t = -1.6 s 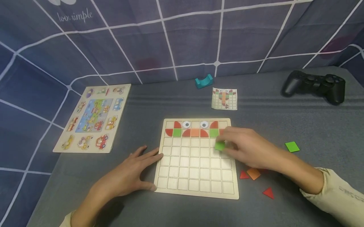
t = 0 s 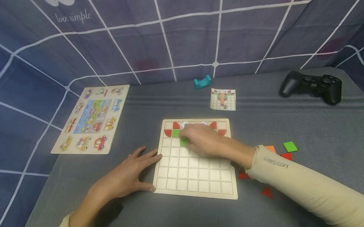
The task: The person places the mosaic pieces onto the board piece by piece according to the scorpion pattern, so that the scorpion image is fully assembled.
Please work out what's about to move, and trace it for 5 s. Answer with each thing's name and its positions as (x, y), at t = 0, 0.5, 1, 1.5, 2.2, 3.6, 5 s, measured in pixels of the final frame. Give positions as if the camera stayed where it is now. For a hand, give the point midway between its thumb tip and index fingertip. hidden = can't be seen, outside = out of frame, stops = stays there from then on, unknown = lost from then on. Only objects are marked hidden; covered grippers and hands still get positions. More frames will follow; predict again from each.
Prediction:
orange square tile: (270, 149) (271, 150) (271, 151) (271, 151) (271, 150) (205, 145) (193, 142)
right hand: (185, 145) (215, 142) (254, 150) (271, 154) (271, 153) (204, 148) (192, 144)

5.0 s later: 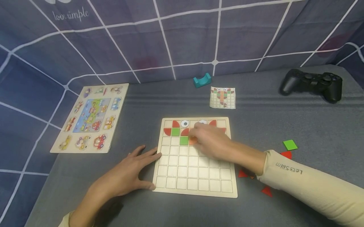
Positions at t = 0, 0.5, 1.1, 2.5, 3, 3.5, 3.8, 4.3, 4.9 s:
green square tile: (290, 145) (290, 145) hidden (290, 144) (275, 142) (228, 141) (207, 141) (203, 140) (202, 141)
right hand: (191, 143) (202, 144) (253, 138) (290, 145) (274, 143) (226, 144) (207, 143) (202, 142) (202, 142)

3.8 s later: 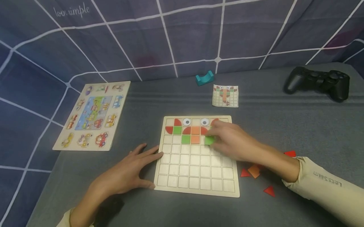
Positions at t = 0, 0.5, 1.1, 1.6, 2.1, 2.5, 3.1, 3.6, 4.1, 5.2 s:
red quarter-circle tile: hidden hidden hidden hidden hidden (272, 159) (274, 160) (273, 161) (268, 156) (195, 146)
right hand: (210, 142) (204, 141) (204, 141) (210, 141) (243, 148) (271, 156) (273, 163) (273, 165) (265, 158) (194, 147)

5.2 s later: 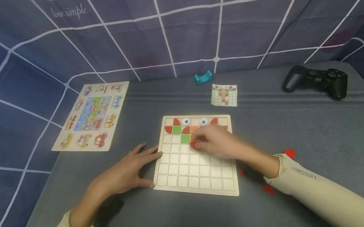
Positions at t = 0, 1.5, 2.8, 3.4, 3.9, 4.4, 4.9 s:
red quarter-circle tile: (194, 146) (184, 148) stops
right hand: (193, 147) (186, 150) (217, 147) (254, 154) (275, 154) (305, 150) (304, 148)

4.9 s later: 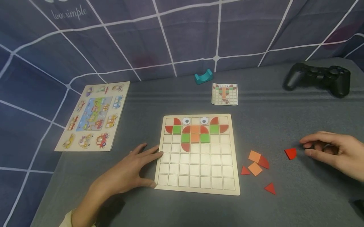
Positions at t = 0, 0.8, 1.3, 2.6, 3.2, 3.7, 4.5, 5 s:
orange square tile: (254, 156) (255, 156) (255, 156) (251, 153) (207, 148) (194, 147) stops
right hand: (306, 146) (254, 160) (252, 159) (248, 158) (205, 149) (194, 149) stops

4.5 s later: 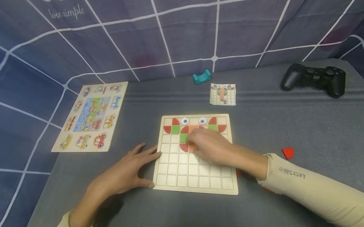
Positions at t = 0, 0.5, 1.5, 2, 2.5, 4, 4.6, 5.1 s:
red quarter-circle tile: (288, 153) (288, 153) (288, 153) (287, 153) (288, 156) (276, 157) (238, 152) (205, 149)
right hand: (191, 149) (194, 149) (282, 151) (285, 155) (286, 158) (277, 160) (236, 158) (205, 152)

